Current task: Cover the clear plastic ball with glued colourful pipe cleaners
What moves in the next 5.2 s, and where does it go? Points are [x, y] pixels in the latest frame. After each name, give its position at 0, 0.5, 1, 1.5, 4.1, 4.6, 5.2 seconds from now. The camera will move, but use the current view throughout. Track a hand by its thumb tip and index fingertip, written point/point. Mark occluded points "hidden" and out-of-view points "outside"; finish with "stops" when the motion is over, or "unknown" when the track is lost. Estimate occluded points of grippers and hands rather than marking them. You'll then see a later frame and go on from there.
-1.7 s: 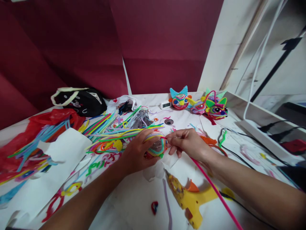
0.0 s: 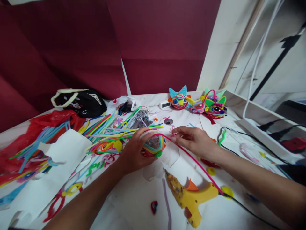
clear plastic ball with pipe cleaner stripes: [153, 144] [151, 145] [153, 145] [153, 145] [162, 146] stops
long magenta pipe cleaner: [189, 155] [189, 154] [190, 157] [190, 157] [195, 161] stops
short light pink pipe cleaner: hidden hidden hidden hidden [82, 121] [197, 148] [171, 157]
left hand: [156, 156]/[155, 134] [153, 161]/[146, 128] [152, 159]/[145, 126] [151, 160]/[144, 125] [59, 131]/[62, 127] [168, 155]/[173, 153] [166, 161]/[169, 150]
right hand: [172, 138]/[172, 134] [193, 172]/[185, 158] [187, 158]/[182, 149] [185, 139]/[182, 138] [214, 157]/[210, 154] [212, 159]/[203, 132] [182, 160]/[176, 160]

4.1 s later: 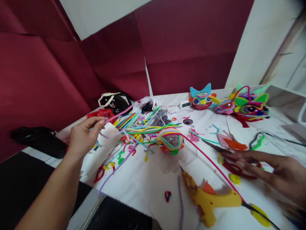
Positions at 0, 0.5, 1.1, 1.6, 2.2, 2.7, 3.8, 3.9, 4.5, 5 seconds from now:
long magenta pipe cleaner: [211, 160] [211, 160] [211, 160] [188, 137] [189, 137] [189, 138] [191, 139] stops
short light pink pipe cleaner: [118, 116] [213, 146] [185, 152] [178, 144] hidden hidden hidden hidden hidden hidden
left hand: [105, 122]/[107, 120] [182, 149]/[187, 147] [181, 154]/[184, 145] [172, 147]/[164, 127] [167, 143]/[167, 128] [161, 143]/[163, 133] [162, 146]/[168, 139] stops
right hand: [239, 163]/[237, 159] [229, 158]/[222, 131] [197, 156]/[191, 156] [191, 152]/[179, 145] [183, 150]/[172, 144] [181, 151]/[170, 144] [179, 152]/[169, 143] [180, 151]/[169, 142] [183, 152]/[175, 149] [182, 152]/[174, 148]

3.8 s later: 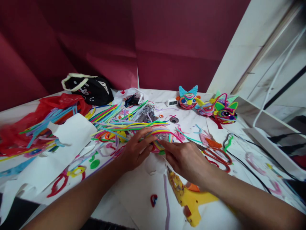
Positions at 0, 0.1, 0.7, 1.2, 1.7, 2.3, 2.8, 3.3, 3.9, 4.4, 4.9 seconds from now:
long magenta pipe cleaner: [179, 138] [179, 138] [180, 138] [180, 139] [179, 137] [180, 138] [181, 140] [182, 141] [183, 142] stops
left hand: [150, 146]/[158, 139] [150, 146]/[158, 139] [150, 146]/[158, 139] [151, 146]/[157, 139] [152, 147]/[157, 139] [151, 146]/[156, 138] [151, 146]/[156, 135] [152, 146]/[151, 131] [151, 145]/[157, 138] stops
right hand: [169, 152]/[157, 143] [170, 152]/[157, 142] [172, 153]/[163, 149] [172, 153]/[162, 148] [173, 154]/[162, 146] [182, 153]/[173, 146] [184, 156]/[176, 151] [186, 157]/[176, 151] [184, 158]/[175, 151] [184, 158]/[175, 152] [187, 159]/[179, 154]

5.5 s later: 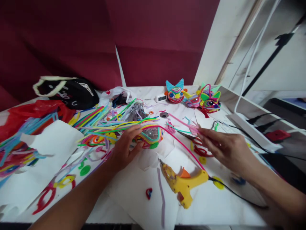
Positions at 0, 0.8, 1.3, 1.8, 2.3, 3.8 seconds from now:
long magenta pipe cleaner: [183, 145] [181, 142] [171, 136] [165, 133] stops
yellow hot glue gun: [181, 183] [179, 186] [177, 166] [170, 149] stops
right hand: [201, 138]/[196, 132] [193, 186]/[177, 176] [186, 177]/[171, 161] [175, 157]/[168, 153] [173, 155]/[168, 153] [174, 155]/[171, 155]

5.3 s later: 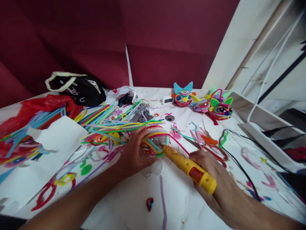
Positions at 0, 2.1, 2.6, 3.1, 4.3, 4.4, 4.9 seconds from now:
clear plastic ball with pipe cleaner stripes: [155, 141] [182, 143] stops
long magenta pipe cleaner: [182, 146] [207, 147] [208, 147] stops
yellow hot glue gun: [188, 167] [210, 175] [210, 176] [212, 176] [216, 181] stops
left hand: [156, 156]/[150, 132] [183, 159]/[183, 131] [181, 158]/[182, 131] [180, 158]/[182, 131] [180, 156]/[180, 129] stops
right hand: [194, 178]/[187, 168] [213, 180]/[208, 172] [213, 181]/[208, 174] [216, 182]/[210, 173] [222, 189]/[214, 182] [223, 189]/[216, 182] [224, 189]/[216, 183]

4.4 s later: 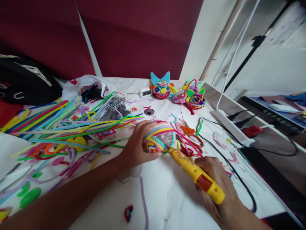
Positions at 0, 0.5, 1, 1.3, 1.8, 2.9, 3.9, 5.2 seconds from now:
yellow hot glue gun: [195, 173] [195, 174] [195, 174] [195, 174] [196, 172] [198, 170] [199, 169] [199, 160]
right hand: [201, 179]/[194, 175] [202, 180]/[195, 176] [202, 180]/[196, 176] [202, 181]/[195, 175] [203, 179]/[197, 174] [205, 180]/[198, 174] [206, 177]/[199, 174] [205, 169]/[200, 167]

